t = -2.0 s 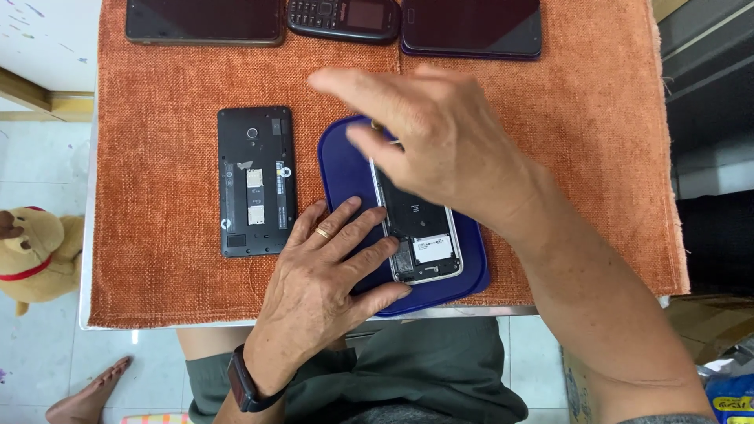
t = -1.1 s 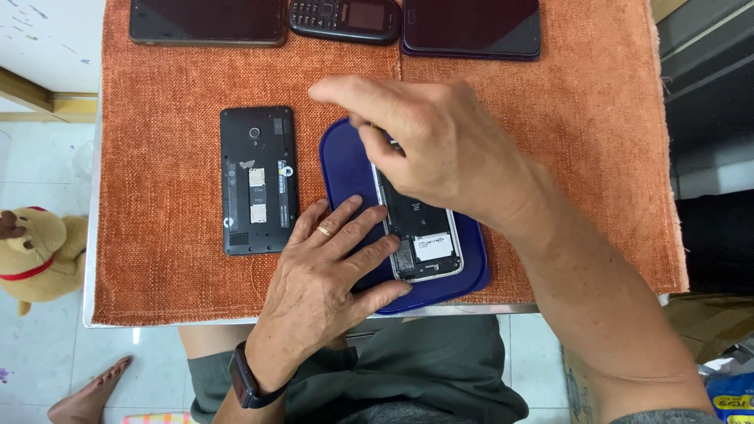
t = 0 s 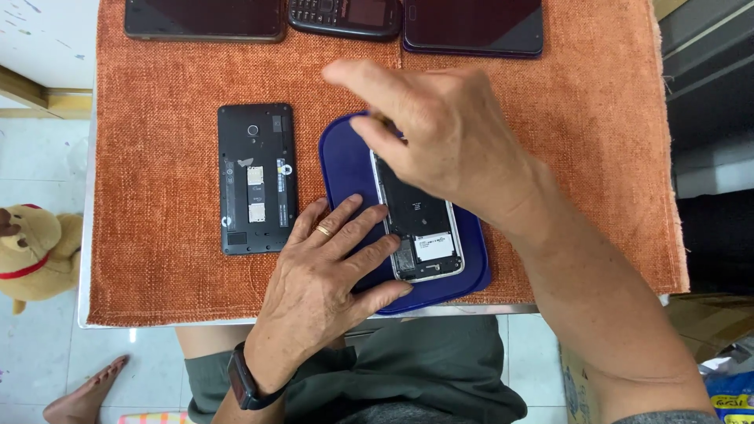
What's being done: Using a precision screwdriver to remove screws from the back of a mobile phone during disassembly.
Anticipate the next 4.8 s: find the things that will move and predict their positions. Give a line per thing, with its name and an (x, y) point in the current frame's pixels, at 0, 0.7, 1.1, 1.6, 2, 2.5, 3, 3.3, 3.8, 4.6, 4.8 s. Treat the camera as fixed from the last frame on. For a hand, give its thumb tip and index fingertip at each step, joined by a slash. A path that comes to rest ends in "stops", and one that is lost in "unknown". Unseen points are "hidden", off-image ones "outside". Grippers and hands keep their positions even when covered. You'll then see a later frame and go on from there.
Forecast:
right hand: (362, 102)/(332, 71) (355, 114)/(328, 72) (363, 110)/(315, 100) (362, 108)/(347, 72) (378, 101)/(328, 81) (358, 104)/(332, 87) (370, 114)/(316, 89) (378, 118)/(312, 93) (354, 111)/(343, 75) (368, 108)/(317, 88) (358, 108)/(322, 90)

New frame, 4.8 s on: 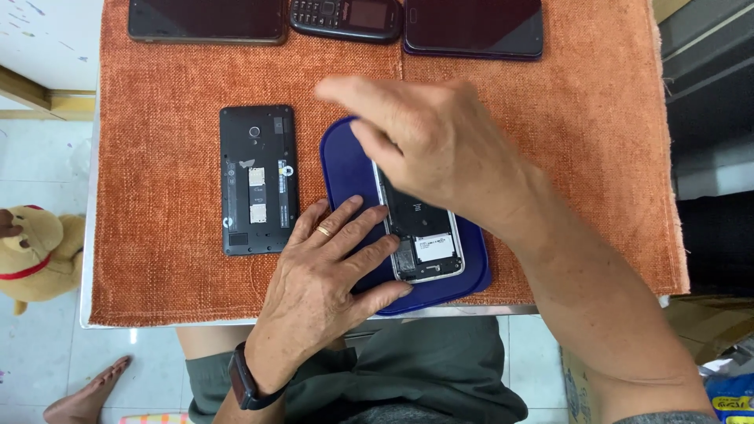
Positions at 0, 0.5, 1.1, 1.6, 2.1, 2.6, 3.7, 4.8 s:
right hand: (358, 109)/(323, 92) (366, 111)/(317, 87) (360, 113)/(326, 74) (362, 112)/(326, 80) (353, 110)/(346, 74) (376, 100)/(329, 74) (371, 111)/(324, 88) (380, 117)/(322, 90)

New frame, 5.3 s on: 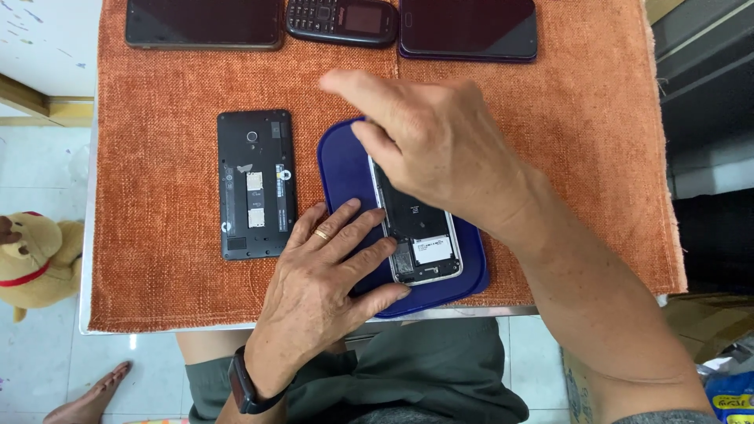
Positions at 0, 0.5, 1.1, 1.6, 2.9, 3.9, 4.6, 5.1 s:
gold precision screwdriver: (375, 126) (377, 121) (390, 120) (384, 123) (382, 123) (381, 130) (384, 126) (382, 118)
right hand: (360, 114)/(327, 78) (376, 107)/(330, 82) (366, 111)/(336, 64) (362, 131)/(341, 49) (362, 104)/(329, 70) (368, 106)/(316, 80) (350, 113)/(332, 73) (371, 104)/(330, 71)

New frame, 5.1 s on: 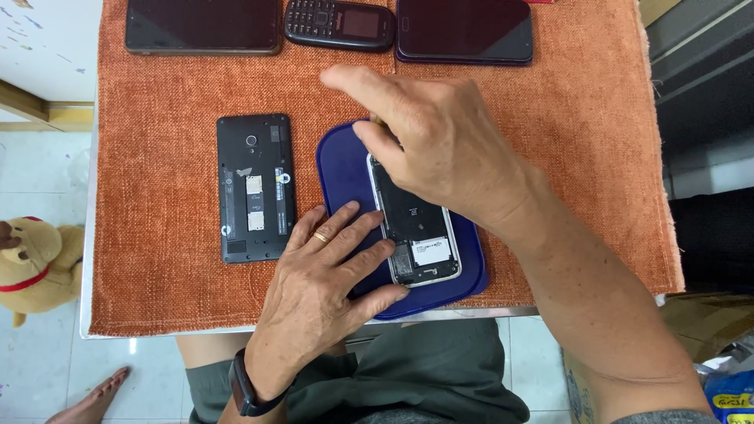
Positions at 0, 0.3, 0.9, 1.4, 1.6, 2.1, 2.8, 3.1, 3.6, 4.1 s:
gold precision screwdriver: (379, 121) (381, 121) (391, 115) (486, 75) (474, 94) (438, 122) (415, 130) stops
right hand: (368, 108)/(328, 76) (373, 105)/(328, 69) (362, 105)/(337, 64) (476, 47)/outside (451, 70)/(463, 17) (401, 104)/(419, 57) (370, 126)/(387, 78) (372, 125)/(387, 81) (369, 127)/(383, 89) (373, 123)/(385, 91)

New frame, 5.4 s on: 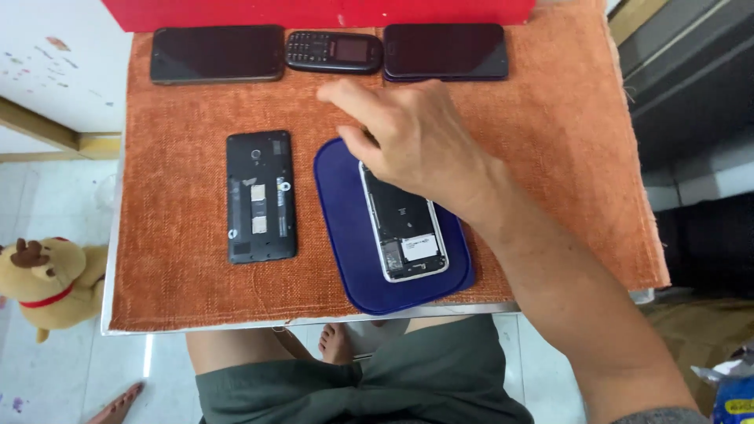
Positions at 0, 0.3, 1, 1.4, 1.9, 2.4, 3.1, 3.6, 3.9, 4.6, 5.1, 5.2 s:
left hand: (523, 388)/(513, 365) (449, 340)/(437, 339) (401, 282)/(392, 246) (400, 282)/(389, 245) (398, 285)/(389, 248) (398, 285)/(389, 247) (396, 285)/(387, 248) (395, 284)/(385, 247) (397, 287)/(390, 254) (402, 285)/(393, 253) (399, 280)/(388, 246) (400, 278)/(381, 243)
right hand: (351, 120)/(327, 94) (343, 125)/(306, 106) (349, 123)/(319, 99) (357, 125)/(310, 103) (356, 128)/(320, 100) (357, 134)/(308, 102) (341, 124)/(326, 93) (344, 124)/(319, 96) (348, 128)/(309, 93) (347, 117)/(325, 97) (354, 117)/(321, 92) (345, 116)/(333, 100)

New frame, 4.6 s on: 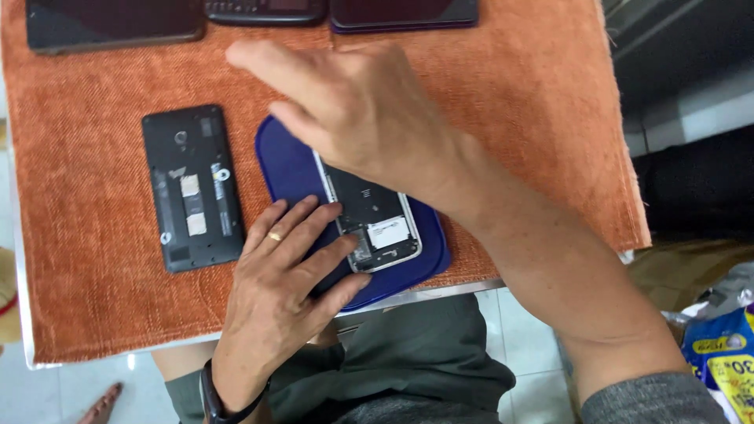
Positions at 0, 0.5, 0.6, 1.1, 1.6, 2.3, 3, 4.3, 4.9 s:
gold precision screwdriver: hidden hidden hidden (298, 96) (292, 104) (307, 102) (303, 105) (304, 111) (303, 101)
left hand: (368, 275)/(354, 241) (365, 270)/(348, 233) (365, 267)/(340, 230) (360, 264)/(338, 228) (354, 264)/(337, 229) (359, 264)/(341, 231) (354, 263)/(338, 230) (369, 276)/(354, 237) (365, 275)/(353, 238)
right hand: (277, 81)/(236, 56) (286, 80)/(230, 49) (274, 80)/(250, 59) (291, 86)/(224, 59) (293, 97)/(211, 52) (301, 84)/(246, 55) (299, 95)/(296, 104) (303, 107)/(227, 73) (276, 97)/(235, 54)

